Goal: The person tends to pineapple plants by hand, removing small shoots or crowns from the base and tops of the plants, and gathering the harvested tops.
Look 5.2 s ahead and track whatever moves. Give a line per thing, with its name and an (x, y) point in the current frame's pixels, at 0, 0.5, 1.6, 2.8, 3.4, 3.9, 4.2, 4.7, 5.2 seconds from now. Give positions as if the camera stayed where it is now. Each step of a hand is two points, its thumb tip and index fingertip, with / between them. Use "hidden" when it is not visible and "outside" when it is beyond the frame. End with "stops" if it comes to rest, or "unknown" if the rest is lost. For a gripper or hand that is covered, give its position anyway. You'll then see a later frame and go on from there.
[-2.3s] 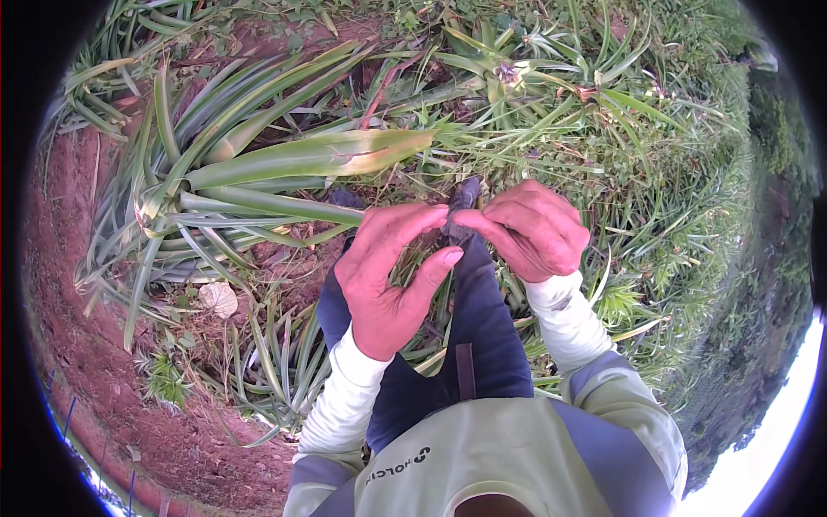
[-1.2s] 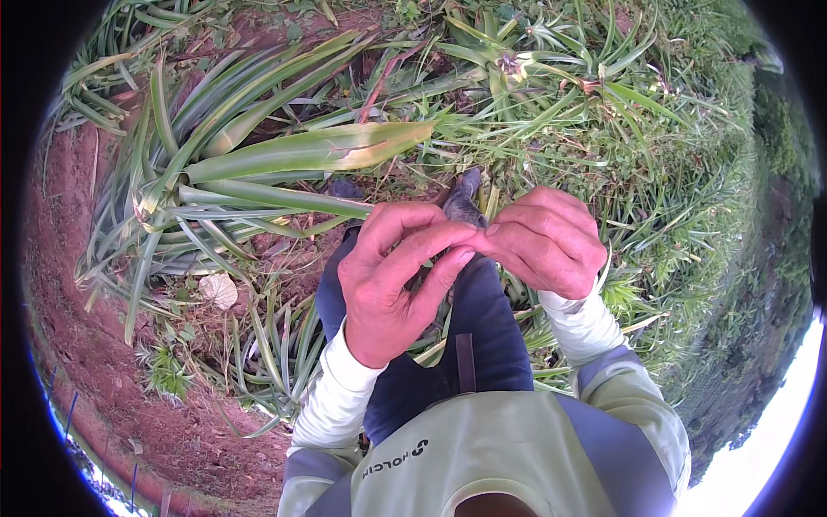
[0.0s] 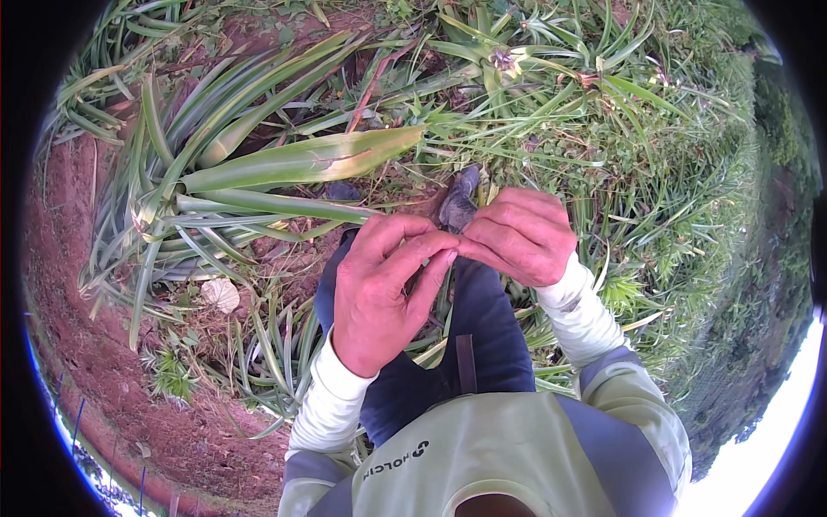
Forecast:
small gray-green pineapple shoot: hidden hidden hidden hidden (428, 143) (442, 171) (495, 179) (481, 267) (129, 382)
left hand: (446, 256)/(452, 238) (440, 261)/(440, 250) (409, 250)/(403, 254) (413, 256)/(409, 254) (410, 244)/(407, 245) (417, 240)/(416, 240) (429, 220)/(419, 208) (438, 252)/(437, 236) (148, 413)/(142, 414)
right hand: (465, 247)/(478, 225) (453, 266)/(459, 236) (421, 129)/(423, 111) (443, 130)/(436, 122) (433, 150)/(439, 145) (463, 183)/(468, 178) (518, 197)/(523, 188) (541, 272)/(542, 246) (641, 245)/(640, 223)

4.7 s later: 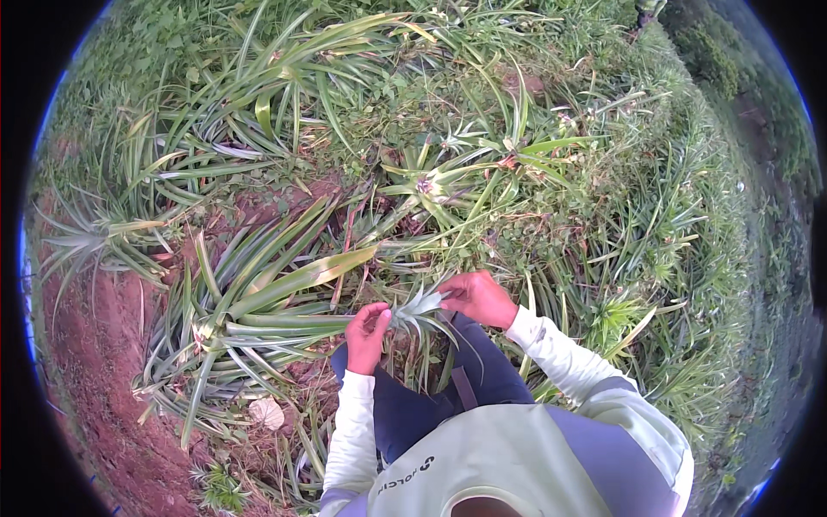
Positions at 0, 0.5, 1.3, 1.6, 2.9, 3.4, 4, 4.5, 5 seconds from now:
small gray-green pineapple shoot: (415, 313) (181, 450) hidden hidden hidden hidden hidden hidden hidden
left hand: (389, 312)/(388, 305) (196, 478)/(189, 479) (351, 294)/(338, 278) (405, 246)/(401, 227) (618, 226)/(618, 220) (631, 285)/(632, 284) (610, 297)/(610, 299) (610, 292)/(610, 294) (607, 279)/(604, 282)
right hand: (448, 301)/(445, 286) (520, 254)/(525, 242) (570, 313)/(567, 314) (583, 330)/(569, 334) (607, 311)/(593, 316) (607, 314)/(599, 330) (593, 310)/(586, 317) (586, 308)/(583, 310) (577, 290)/(573, 297)

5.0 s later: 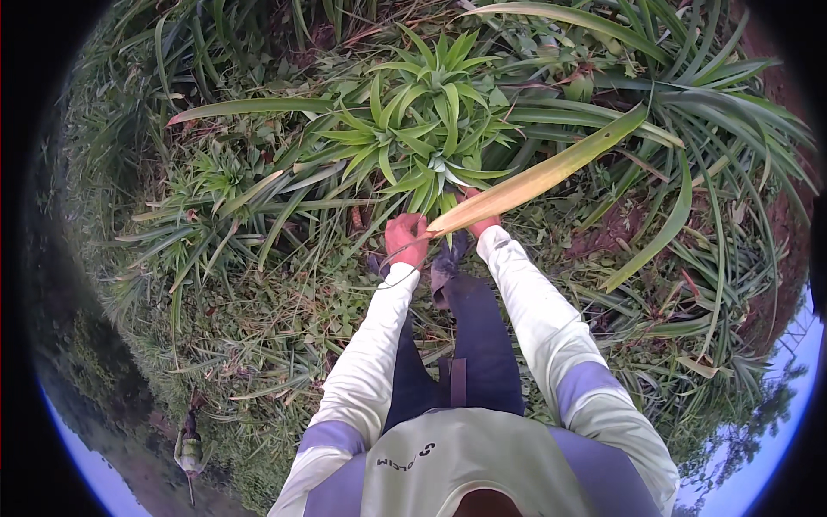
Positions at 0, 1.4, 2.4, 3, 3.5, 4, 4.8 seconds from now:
pale green pineapple shoot: (438, 172) (665, 301) hidden hidden hidden hidden hidden
green pineapple shoot: (384, 137) (384, 137) (384, 137) (384, 137) (384, 137) (380, 133) (372, 183)
left hand: (420, 226)/(421, 217) (331, 157)/(317, 154) (350, 163)/(340, 151) (355, 165)/(347, 152) (354, 163)/(348, 150) (349, 158)/(350, 150) (345, 209)/(347, 204)
right hand: (460, 199)/(460, 183) (675, 313)/(672, 313) (524, 289)/(517, 285) (405, 170)/(423, 157) (405, 143)/(427, 135) (409, 132)/(420, 132) (398, 200)/(402, 203)

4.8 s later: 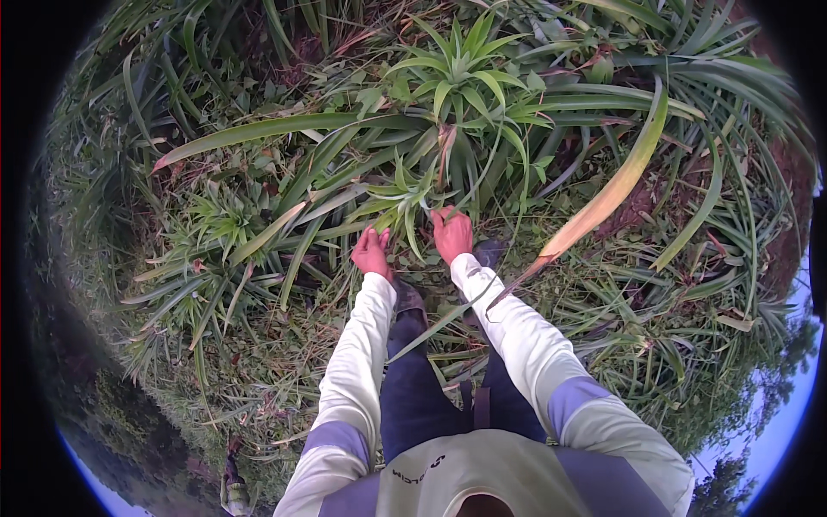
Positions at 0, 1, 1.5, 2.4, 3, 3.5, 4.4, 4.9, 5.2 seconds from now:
green pineapple shoot: (408, 200) (777, 251) hidden hidden hidden hidden hidden hidden hidden
large leafy pineapple shoot: (457, 72) (457, 72) (457, 72) (457, 72) (457, 72) (449, 59) (441, 55) (444, 54) (453, 57)
left hand: (375, 232)/(375, 226) (445, 252)/(421, 224) (415, 198)/(398, 180) (427, 122)/(403, 108) (450, 106)/(432, 89) (448, 92)/(428, 79) (445, 79)/(436, 84) (446, 75)/(423, 76) (447, 77)/(429, 76)
right hand: (436, 214)/(439, 216) (782, 244)/(780, 244) (713, 291)/(720, 298) (488, 132)/(509, 109) (465, 107)/(482, 86) (458, 90)/(459, 74) (452, 83)/(454, 79) (461, 77)/(459, 74) (473, 72)/(471, 72)

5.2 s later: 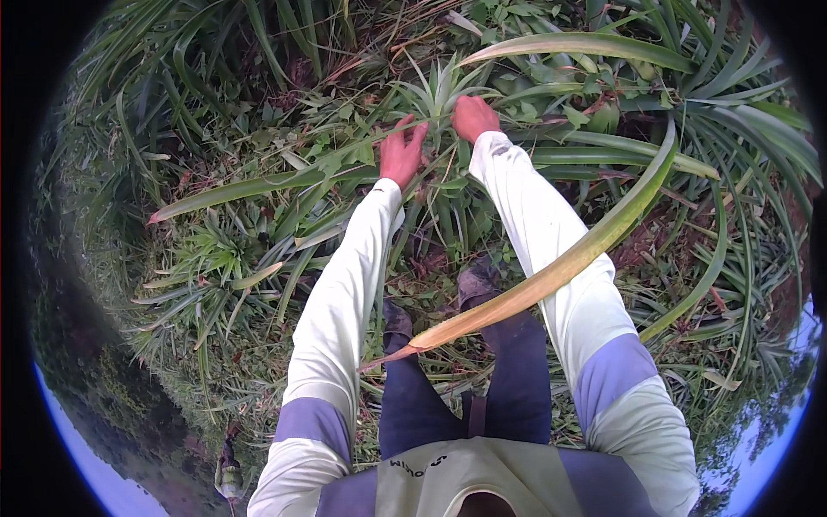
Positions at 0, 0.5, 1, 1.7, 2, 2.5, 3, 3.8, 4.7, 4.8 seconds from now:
large leafy pineapple shoot: (437, 98) (438, 68) (431, 70) (402, 82) (388, 84) (363, 102) (353, 112) (341, 125) (344, 140) (344, 140)
left hand: (426, 125)/(411, 119) (421, 123)/(406, 113) (425, 117)/(423, 115) (409, 117)/(408, 107) (392, 121)/(393, 109) (375, 139)/(373, 121) (361, 144)/(373, 131) (344, 162)/(361, 150) (351, 174)/(365, 159) (351, 174)/(366, 159)
right hand: (460, 113)/(459, 112) (468, 83)/(471, 79) (468, 88)/(468, 83) (429, 119)/(433, 102) (483, 204)/(522, 173) (455, 203)/(454, 198) (444, 173)/(452, 170) (451, 163)/(454, 166) (455, 166)/(445, 170) (455, 166)/(445, 170)

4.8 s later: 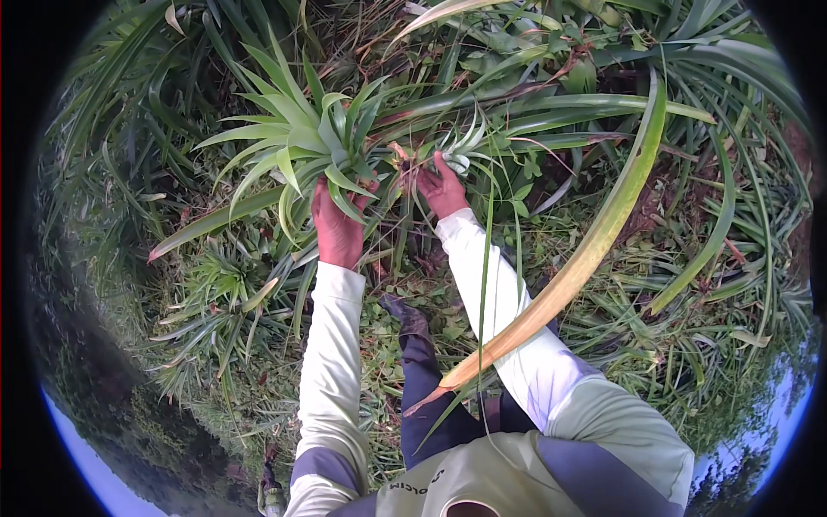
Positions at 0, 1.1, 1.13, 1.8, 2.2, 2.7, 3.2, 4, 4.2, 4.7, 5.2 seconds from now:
large leafy pineapple shoot: (314, 146) (300, 163) (304, 160) (308, 163) (306, 195) (260, 257) (158, 165) hidden hidden hidden hidden
small green pineapple shoot: (457, 150) (452, 151) (457, 150) (471, 156) (465, 255) (578, 399) hidden hidden hidden hidden hidden
left hand: (326, 178)/(340, 161) (317, 198)/(328, 176) (321, 196)/(332, 174) (327, 199)/(339, 179) (325, 238)/(335, 217) (291, 303)/(294, 279) (202, 253)/(220, 199) unknown
right hand: (440, 154)/(432, 160) (432, 166)/(437, 154) (436, 168)/(442, 153) (449, 164)/(453, 161) (469, 279)/(467, 270) (548, 391)/(544, 388) unknown

